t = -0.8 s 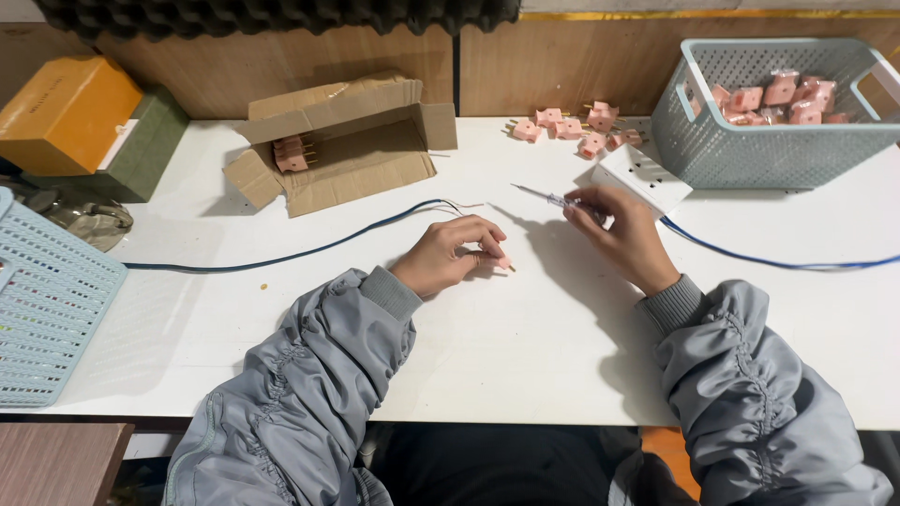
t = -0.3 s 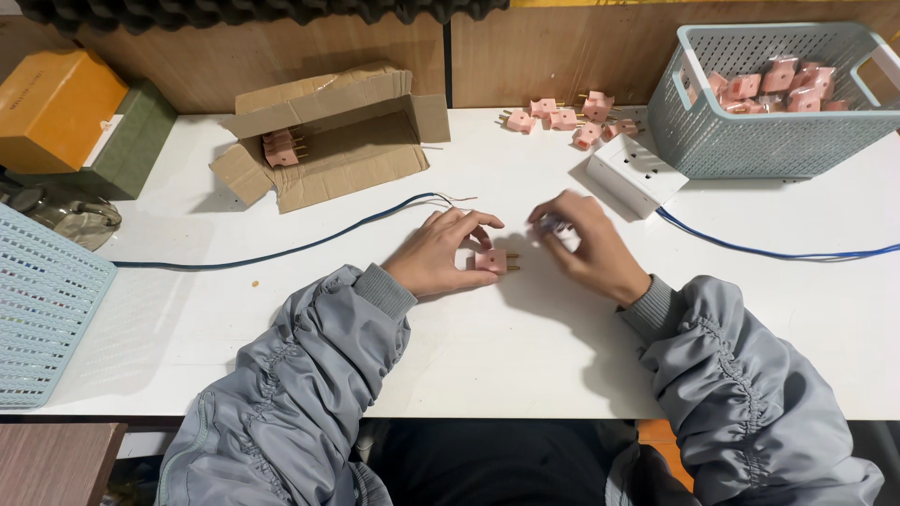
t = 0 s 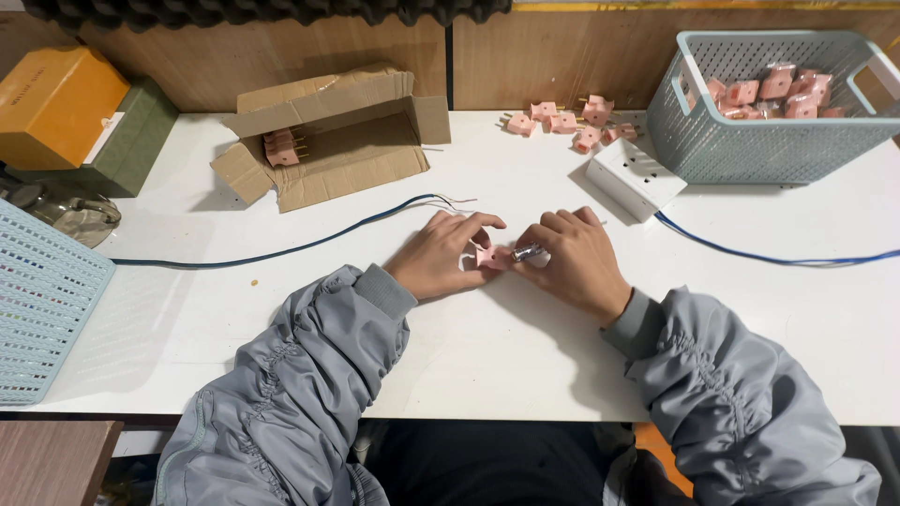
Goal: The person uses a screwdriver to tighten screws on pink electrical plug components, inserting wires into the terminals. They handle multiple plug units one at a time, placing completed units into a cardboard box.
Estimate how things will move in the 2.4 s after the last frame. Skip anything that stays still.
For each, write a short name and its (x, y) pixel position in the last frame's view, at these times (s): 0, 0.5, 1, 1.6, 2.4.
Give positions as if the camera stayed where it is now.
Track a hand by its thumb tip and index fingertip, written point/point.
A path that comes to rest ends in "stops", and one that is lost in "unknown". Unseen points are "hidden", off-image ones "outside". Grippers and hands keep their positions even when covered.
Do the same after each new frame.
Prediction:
clear-handled screwdriver: (537, 252) (523, 255) (565, 227) (590, 180) (527, 206)
pink plug body with brass pins: (492, 259) (487, 267) (496, 266) (501, 277) (501, 277)
pink plug cover: (492, 256) (492, 262) (534, 239) (522, 222) (522, 222)
left hand: (492, 273)/(504, 229) (497, 271)/(508, 230) (499, 279)/(506, 233) (486, 256)/(479, 223) (470, 242)/(470, 236)
right hand: (512, 265)/(522, 249) (489, 263)/(523, 260) (536, 224)/(555, 236) (581, 175)/(579, 167) (531, 209)/(529, 193)

